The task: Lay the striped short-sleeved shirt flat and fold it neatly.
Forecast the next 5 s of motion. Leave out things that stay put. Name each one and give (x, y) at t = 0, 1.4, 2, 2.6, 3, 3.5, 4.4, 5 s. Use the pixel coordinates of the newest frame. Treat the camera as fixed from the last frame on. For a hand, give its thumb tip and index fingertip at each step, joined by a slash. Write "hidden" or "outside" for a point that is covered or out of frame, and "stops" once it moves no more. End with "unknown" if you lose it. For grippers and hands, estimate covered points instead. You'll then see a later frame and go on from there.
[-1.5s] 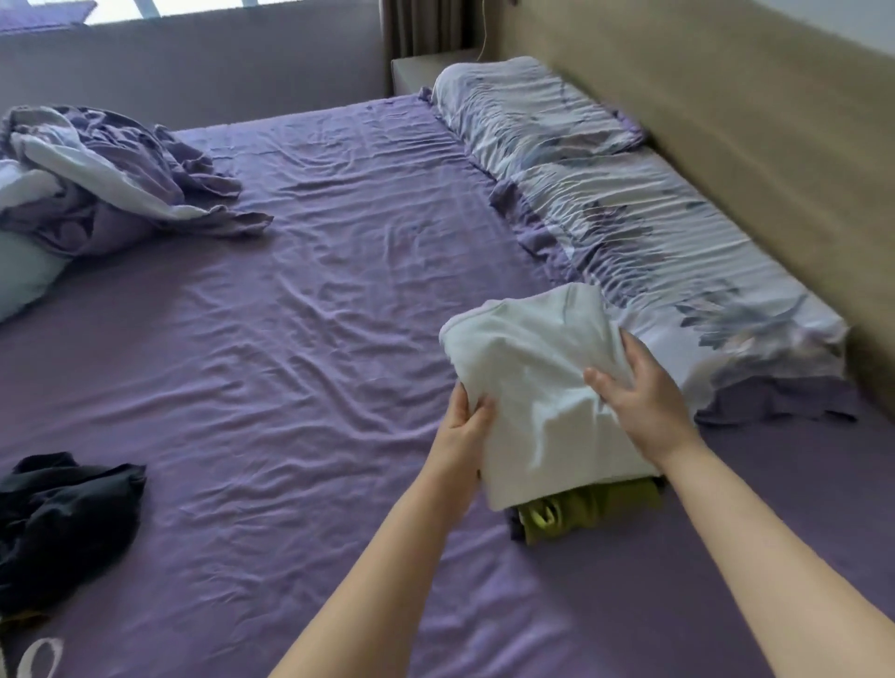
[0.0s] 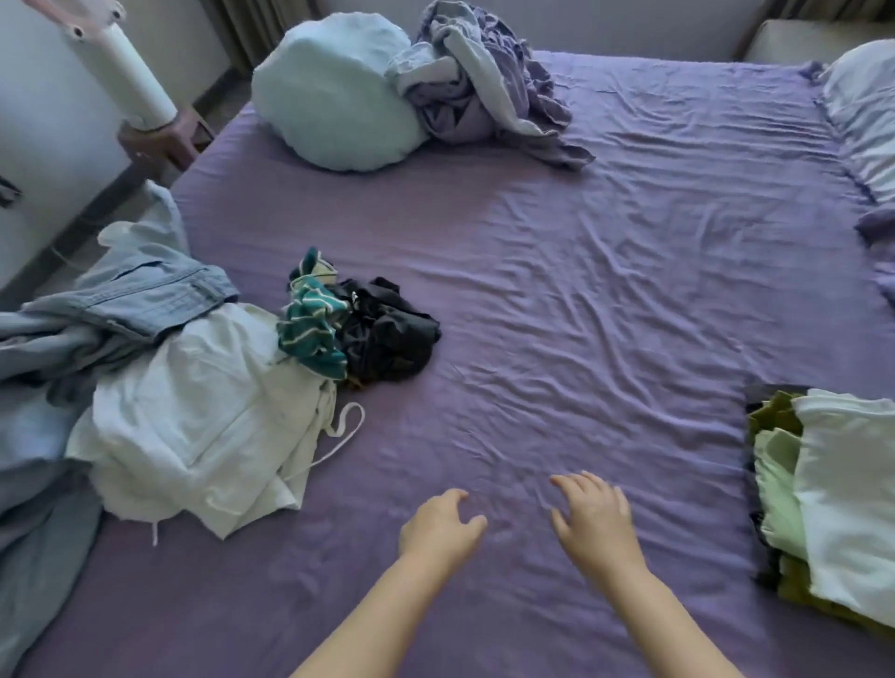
green striped polo shirt: (313, 322) (192, 201) hidden hidden hidden hidden hidden hidden
left hand: (481, 510)/(465, 486) (194, 154)/(193, 148) unknown
right hand: (549, 499)/(548, 464) (278, 152)/(274, 144) unknown

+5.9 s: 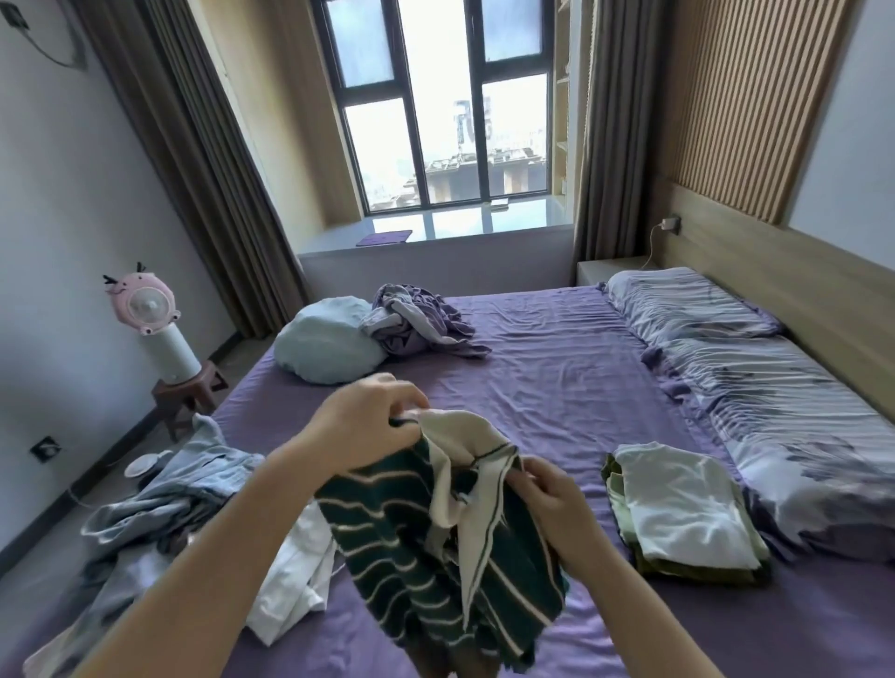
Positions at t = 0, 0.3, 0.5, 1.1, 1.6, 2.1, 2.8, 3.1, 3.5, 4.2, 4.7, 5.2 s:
green striped polo shirt: (441, 552) (480, 574) (485, 596) (435, 585) (457, 605) (433, 642) (447, 652) (452, 634) (461, 638) (457, 606) (466, 611) (458, 602)
left hand: (420, 423)/(432, 413) (496, 497)/(480, 433) (466, 482)/(470, 482) (425, 532)/(418, 468) (358, 553)/(367, 539) (389, 531)/(385, 546) (422, 564)/(417, 561) (421, 540)/(412, 545) (458, 573)/(454, 560) (443, 487)/(440, 495) (448, 525)/(442, 520) (431, 519)/(430, 515)
right hand: (504, 472)/(498, 483) (473, 439)/(472, 446) (486, 449)/(498, 444) (521, 441)/(518, 442) (547, 479)/(553, 478) (505, 524)/(512, 532) (507, 552)/(513, 556) (519, 535)/(524, 539) (474, 589)/(470, 571) (507, 511)/(504, 506) (494, 525)/(497, 524) (483, 508)/(482, 500)

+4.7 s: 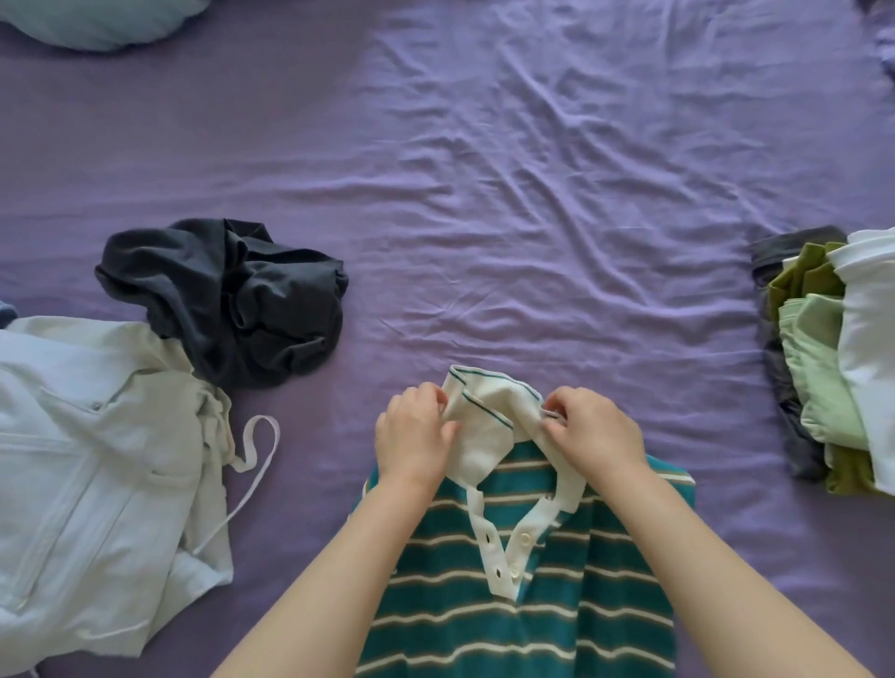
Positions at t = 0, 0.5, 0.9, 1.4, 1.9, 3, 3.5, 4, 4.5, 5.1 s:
green striped polo shirt: (515, 601) (499, 597) (502, 615) (486, 621) (485, 614) (506, 610) (498, 627) (496, 624) (500, 625) (503, 628)
left hand: (450, 408)/(436, 394) (415, 401)/(411, 391) (433, 517)/(414, 469) (336, 509)/(338, 460) (383, 467)/(394, 435) (515, 414)/(488, 375) (498, 544)/(477, 548) (485, 544)/(480, 542) (485, 543)/(485, 533) (497, 546)/(490, 545)
right hand: (546, 410)/(548, 398) (526, 380)/(520, 358) (482, 412)/(478, 395) (412, 464)/(401, 434) (504, 475)/(504, 438) (599, 465)/(594, 427) (503, 566)/(497, 544) (501, 548)/(499, 534) (497, 537)/(494, 535) (494, 559)/(490, 536)

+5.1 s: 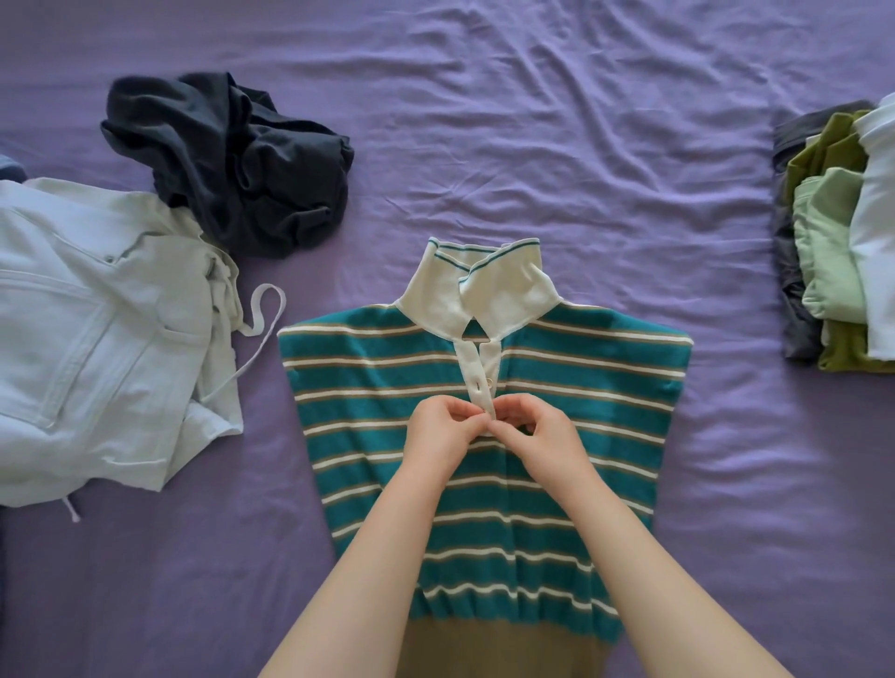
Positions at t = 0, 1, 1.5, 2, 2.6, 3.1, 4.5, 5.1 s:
green striped polo shirt: (492, 478) (487, 477) (487, 477) (487, 475) (490, 475) (489, 472) (501, 462) (498, 465)
left hand: (491, 411)/(485, 410) (479, 406)/(477, 407) (477, 366)/(481, 364) (478, 374)/(478, 366) (473, 377)/(477, 360) (479, 366)/(478, 351) (462, 256)/(412, 263) (418, 288)/(406, 285)
right hand: (487, 419)/(485, 402) (494, 403)/(492, 402) (490, 378)/(490, 373) (489, 367)/(488, 370) (484, 374)/(487, 369) (490, 370)/(501, 366) (562, 293)/(545, 284) (555, 261)/(538, 277)

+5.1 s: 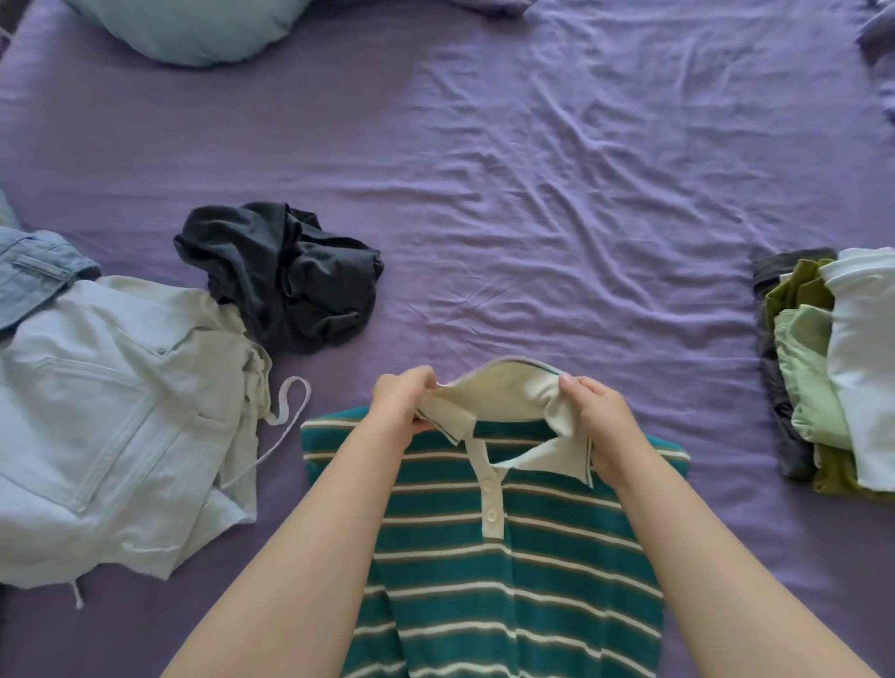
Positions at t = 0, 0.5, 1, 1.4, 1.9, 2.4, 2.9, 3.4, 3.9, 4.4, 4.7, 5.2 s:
green striped polo shirt: (503, 576) (499, 581) (499, 583) (498, 581) (496, 585) (498, 583) (498, 584) (502, 581) (498, 603) (492, 634) (491, 631) (494, 641)
left hand: (433, 392)/(422, 386) (416, 390)/(422, 400) (417, 385)/(408, 384) (426, 389)/(427, 385) (475, 452)/(474, 417) (434, 390)/(449, 369) (432, 390)/(431, 350) (495, 480)/(481, 428) outside/(469, 640) outside outside outside
right hand: (559, 376)/(543, 390) (568, 387)/(559, 396) (567, 393)/(569, 386) (558, 399)/(563, 375) (518, 466)/(514, 426) (544, 407)/(541, 367) (548, 397)/(552, 371) (498, 480)/(508, 428) outside/(504, 665) outside outside outside

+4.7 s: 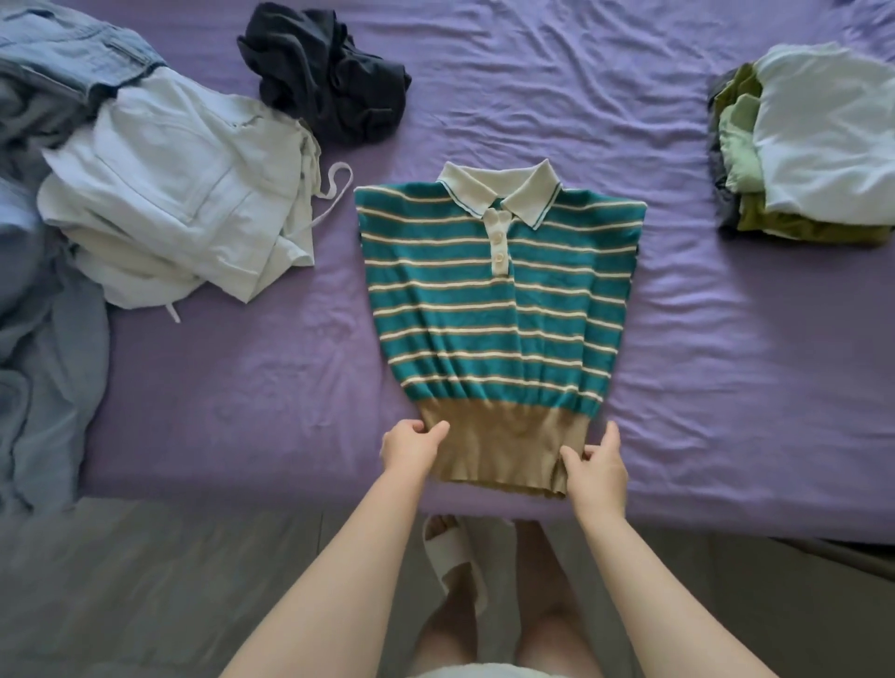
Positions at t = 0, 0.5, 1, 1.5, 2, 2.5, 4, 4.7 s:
green striped polo shirt: (499, 322) (506, 283) (515, 247) (512, 233) (502, 245) (506, 237) (430, 234) (462, 229)
left hand: (445, 421)/(424, 425) (431, 320)/(431, 316) (456, 233)/(451, 237) (434, 160)/(439, 172) (500, 256)/(495, 225) (570, 249)/(568, 225) (374, 217)/(345, 220) (416, 182)/(408, 217)
right hand: (567, 447)/(606, 420) (594, 334)/(584, 325) (582, 226)/(581, 238) (596, 185)/(593, 189) (551, 263)/(550, 240) (601, 264)/(627, 221) (464, 216)/(467, 197) (490, 203)/(491, 212)

